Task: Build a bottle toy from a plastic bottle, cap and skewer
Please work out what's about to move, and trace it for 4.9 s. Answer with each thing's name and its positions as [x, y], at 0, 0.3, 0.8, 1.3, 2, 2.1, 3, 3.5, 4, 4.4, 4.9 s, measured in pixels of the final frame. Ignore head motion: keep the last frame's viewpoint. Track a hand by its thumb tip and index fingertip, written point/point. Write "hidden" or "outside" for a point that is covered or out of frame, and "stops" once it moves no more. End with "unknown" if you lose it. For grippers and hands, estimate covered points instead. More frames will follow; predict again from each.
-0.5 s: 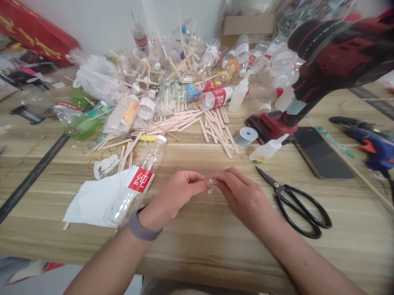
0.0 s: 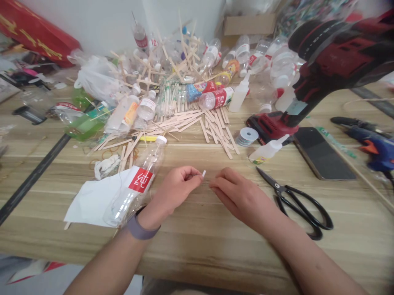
small white plastic ring: [204, 174] [209, 184] [217, 188] [218, 196] [214, 196] [213, 196] [209, 176] [210, 178] [221, 194] [223, 195] [223, 198]
left hand: [203, 177]/[203, 181] [208, 184]/[209, 187] [213, 192]/[214, 194] [213, 189]/[214, 193] [210, 188]/[211, 195] [210, 188]/[210, 195] [210, 181]/[207, 185] [207, 181]/[208, 183] [216, 191]/[212, 198] [219, 196]/[215, 206] [217, 199]/[216, 206]
right hand: [215, 186]/[211, 191] [218, 186]/[210, 189] [219, 180]/[218, 188] [220, 178]/[220, 185] [218, 182]/[213, 189] [217, 183]/[211, 189] [221, 179]/[223, 188] [220, 182]/[216, 186] [221, 178]/[220, 183] [217, 180]/[220, 186] [218, 180]/[219, 183]

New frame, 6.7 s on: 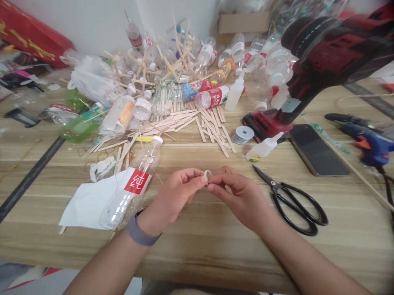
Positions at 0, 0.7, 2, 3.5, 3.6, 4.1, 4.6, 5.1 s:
small white plastic ring: [207, 176] [209, 183] [215, 189] [213, 189] [208, 187] [209, 187] [205, 199] [206, 195]
left hand: [209, 175]/[205, 186] [210, 183]/[209, 187] [209, 190]/[212, 194] [208, 181]/[208, 186] [206, 182]/[207, 186] [208, 186]/[209, 190] [206, 193]/[206, 196] [203, 187]/[207, 188]
right hand: [207, 184]/[205, 192] [219, 183]/[215, 188] [222, 182]/[216, 189] [213, 179]/[214, 177] [210, 185]/[211, 188] [214, 189]/[208, 192] [211, 191]/[207, 196] [217, 188]/[214, 196]

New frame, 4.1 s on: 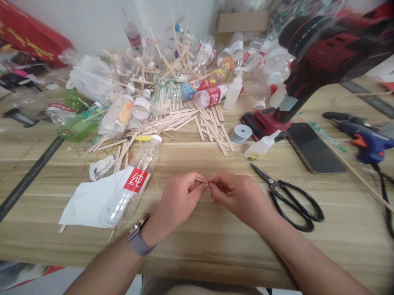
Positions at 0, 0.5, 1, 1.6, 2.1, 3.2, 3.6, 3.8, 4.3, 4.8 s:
small white plastic ring: [207, 185] [204, 196] [205, 193] [207, 194] [205, 191] [208, 190] [208, 188] [208, 187] [203, 186] [205, 187]

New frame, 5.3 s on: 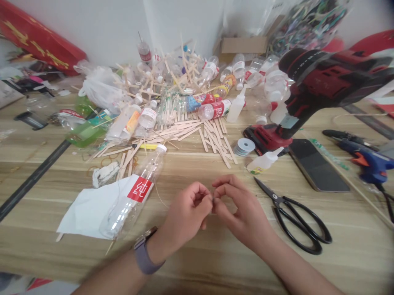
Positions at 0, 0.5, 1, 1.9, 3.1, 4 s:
small white plastic ring: [213, 201] [212, 195] [210, 191] [211, 200] [210, 190] [211, 194]
thin pale string: [159, 197] [158, 199] [158, 198] [158, 196] [164, 187] [162, 188]
left hand: [211, 197]/[210, 203] [208, 192]/[208, 198] [206, 188]/[206, 194] [208, 189]/[205, 197] [209, 186]/[204, 193] [207, 184]/[201, 190]
right hand: [218, 198]/[215, 204] [218, 193]/[219, 205] [216, 194]/[212, 200] [221, 186]/[225, 195] [223, 194]/[221, 202] [224, 189]/[224, 198]

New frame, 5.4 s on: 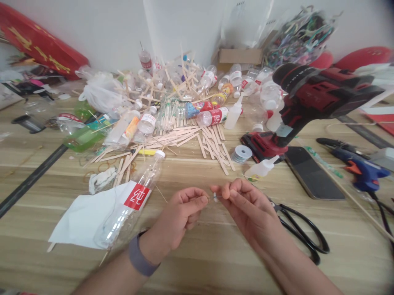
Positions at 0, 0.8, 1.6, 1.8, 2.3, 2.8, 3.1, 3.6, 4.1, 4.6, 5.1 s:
small white plastic ring: [215, 197] [215, 200] hidden hidden hidden hidden [211, 219] [209, 212] [209, 210] [209, 209] [211, 188]
thin pale string: [161, 194] [161, 195] [160, 199] [161, 199] [162, 199] [164, 197] [164, 196] [161, 196] [154, 205] [156, 204] [153, 201]
left hand: [211, 197]/[206, 203] [208, 204]/[208, 200] [217, 209]/[218, 211] [216, 211]/[215, 214] [211, 214]/[209, 221] [213, 215]/[210, 224] [216, 209]/[212, 219] [215, 202]/[207, 207] [203, 202]/[203, 211] [205, 202]/[208, 207] [191, 183]/[193, 186]
right hand: [231, 190]/[233, 197] [228, 190]/[229, 197] [215, 200]/[219, 206] [215, 202]/[219, 208] [213, 204]/[218, 210] [213, 204]/[217, 212] [215, 200]/[218, 207] [213, 201]/[219, 209] [206, 198]/[210, 198] [208, 199]/[215, 191] [220, 198]/[220, 188]

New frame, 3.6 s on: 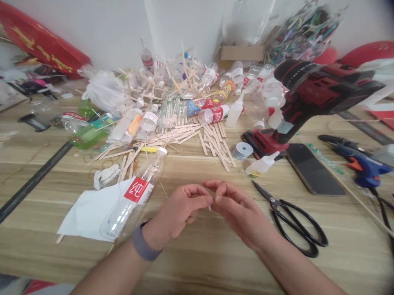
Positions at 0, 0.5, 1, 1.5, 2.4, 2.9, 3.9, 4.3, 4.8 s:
small white plastic ring: [210, 206] [210, 204] [210, 203] [212, 183] [213, 199] [203, 195] hidden hidden hidden
thin pale string: [164, 190] [157, 199] [159, 199] [156, 195] [158, 196] [162, 183] [163, 196] stops
left hand: [216, 197]/[208, 201] [205, 197]/[205, 205] [207, 196]/[209, 202] [193, 178]/[195, 182] [201, 177]/[200, 184] [194, 174]/[187, 186] [209, 195]/[202, 207] [209, 199]/[203, 208] [209, 199]/[202, 208]
right hand: [214, 195]/[220, 202] [207, 192]/[211, 193] [210, 193]/[216, 186] [221, 192]/[221, 183] [222, 198]/[215, 206] [212, 202]/[213, 210] [209, 203]/[215, 213] [209, 206]/[216, 213] [209, 208]/[216, 214]

